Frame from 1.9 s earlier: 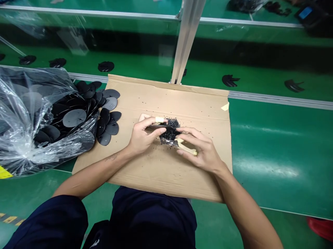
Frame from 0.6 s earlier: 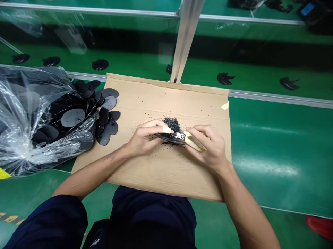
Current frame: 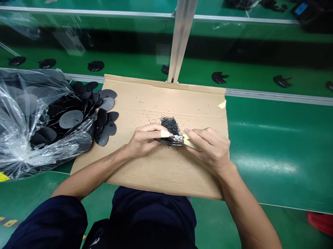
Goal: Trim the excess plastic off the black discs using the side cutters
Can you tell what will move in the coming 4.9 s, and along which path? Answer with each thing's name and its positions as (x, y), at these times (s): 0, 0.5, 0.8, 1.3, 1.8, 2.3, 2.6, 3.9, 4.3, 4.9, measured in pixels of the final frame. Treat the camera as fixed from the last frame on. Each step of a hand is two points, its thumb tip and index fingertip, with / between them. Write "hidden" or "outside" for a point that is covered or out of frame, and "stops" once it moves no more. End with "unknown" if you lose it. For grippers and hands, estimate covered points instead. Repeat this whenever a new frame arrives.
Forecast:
side cutters with cream handles: (185, 141) (183, 138) (193, 130) (196, 128) (197, 127) (195, 127) stops
stack of black discs: (169, 141) (168, 140) (162, 125) (150, 58) (135, 64) stops
stack of black discs: (165, 70) (165, 70) (165, 70) (165, 70) (160, 67) (156, 64) (183, 104) (178, 135) (176, 138) (174, 145)
left hand: (166, 139)/(173, 135) (168, 140)/(172, 137) (160, 124)/(159, 120) (150, 62)/(152, 62) unknown
right hand: (184, 139)/(182, 133) (180, 136)/(180, 129) (185, 131)/(187, 120) (188, 128)/(191, 121) (189, 129)/(191, 122) (191, 127)/(193, 121) (196, 121)/(188, 110) (178, 137)/(181, 135) (175, 141)/(178, 136) (170, 144)/(173, 143)

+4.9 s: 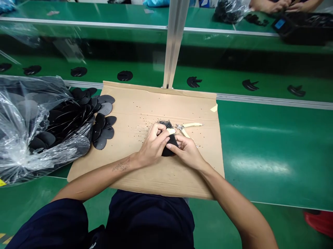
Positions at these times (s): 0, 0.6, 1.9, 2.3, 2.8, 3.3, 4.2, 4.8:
side cutters with cream handles: (185, 128) (185, 128) (185, 128) (185, 128) (185, 128) (176, 136) (177, 135) (172, 144)
stack of black discs: (169, 145) (170, 146) (169, 146) (167, 146) (158, 135) (159, 137) (159, 138) (162, 132)
left hand: (168, 136)/(175, 130) (168, 138)/(175, 130) (168, 146)/(173, 139) (170, 148)/(172, 142) (163, 133)/(165, 128) (165, 138)/(166, 134) (166, 140)/(168, 134) (162, 132)/(160, 127)
right hand: (165, 144)/(169, 144) (167, 141)/(172, 146) (175, 144)/(167, 144) (172, 146)/(166, 146) (182, 135)/(185, 121) (175, 143)/(173, 128) (176, 140)/(175, 128) (170, 149)/(168, 136)

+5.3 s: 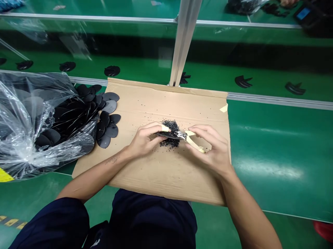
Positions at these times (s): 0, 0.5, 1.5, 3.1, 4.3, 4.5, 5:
side cutters with cream handles: (189, 138) (187, 140) (185, 139) (189, 133) (193, 128) stops
stack of black discs: (166, 136) (168, 139) (170, 140) (141, 73) stops
stack of black discs: (185, 78) (185, 78) (185, 78) hidden (186, 140) (186, 140) (183, 142)
single black disc: hidden hidden hidden hidden (116, 116) (122, 113) (175, 137)
right hand: (185, 143)/(185, 129) (184, 144)/(183, 131) (185, 141)/(182, 131) (184, 136)/(189, 126) (185, 140)/(179, 133) (183, 143)/(181, 132) (179, 148)/(179, 134)

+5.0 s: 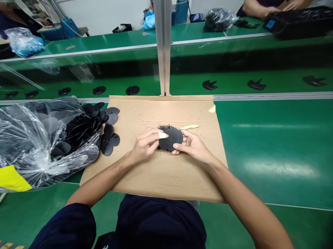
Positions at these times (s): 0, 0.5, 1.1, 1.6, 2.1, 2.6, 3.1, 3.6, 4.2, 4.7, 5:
side cutters with cream handles: (187, 128) (187, 128) (187, 128) (187, 128) (187, 128) (187, 128) (187, 128) (187, 128) (187, 128) (187, 128) (182, 134)
stack of black discs: (171, 139) (168, 139) (167, 139) (168, 147) (166, 147) (164, 151) (164, 151) (161, 150) (158, 161) (158, 143) (155, 141)
left hand: (159, 137)/(168, 137) (164, 139)/(164, 128) (163, 139)/(164, 128) (167, 145)/(171, 136) (168, 150)/(170, 140) (166, 152)/(167, 146) (168, 152)/(169, 146) (159, 146)/(169, 146) (167, 156)/(167, 156) (164, 144)/(165, 139) (162, 140)/(163, 135)
right hand: (171, 146)/(171, 136) (168, 148)/(171, 140) (168, 143)/(167, 141) (167, 144)/(169, 146) (171, 149)/(166, 148) (171, 150)/(164, 151) (169, 150)/(163, 148) (168, 149)/(165, 150) (168, 156)/(166, 156) (172, 146)/(171, 136) (183, 138)/(183, 128)

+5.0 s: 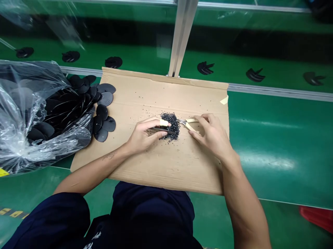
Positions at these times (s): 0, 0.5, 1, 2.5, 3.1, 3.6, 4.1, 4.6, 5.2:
side cutters with cream handles: (190, 124) (187, 128) (184, 134) (179, 140) (186, 131) (184, 135) (185, 137) (189, 131) (192, 126)
stack of black discs: (159, 130) (160, 130) (164, 132) (165, 127) (166, 132) (165, 134) (169, 137) (173, 140) (160, 115)
left hand: (168, 130)/(170, 124) (169, 133)/(170, 127) (170, 136)/(172, 129) (165, 127)/(162, 122) (165, 130)/(170, 127) (168, 133)/(170, 130) (167, 135)/(172, 131) (168, 135)/(174, 134) (148, 107)/(158, 111)
right hand: (190, 129)/(191, 117) (189, 132)/(185, 123) (181, 138)/(178, 126) (174, 143)/(173, 134) (181, 134)/(181, 124) (181, 136)/(179, 127) (182, 134)/(181, 130) (184, 132)/(181, 126) (184, 127)/(185, 119)

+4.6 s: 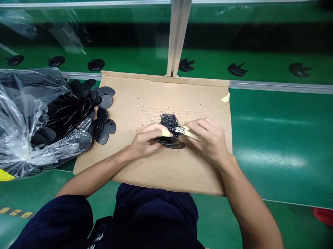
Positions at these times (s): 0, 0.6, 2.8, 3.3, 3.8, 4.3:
side cutters with cream handles: (187, 132) (189, 127) (201, 131) (200, 121) stops
stack of black discs: (170, 142) (157, 118) (137, 62) stops
stack of black discs: (186, 66) (186, 66) (139, 53) (179, 134) (184, 132) (181, 138)
single black disc: hidden hidden hidden hidden (112, 125) (170, 138)
left hand: (167, 137)/(173, 136) (145, 109)/(156, 113) (139, 42)/(138, 41) (178, 136)/(178, 133) (107, 121)/(110, 123) (166, 136)/(165, 134)
right hand: (183, 133)/(180, 127) (184, 128)/(185, 120) (205, 128)/(211, 132) (187, 137)/(182, 125) (183, 130)/(178, 124) (180, 138)/(180, 134)

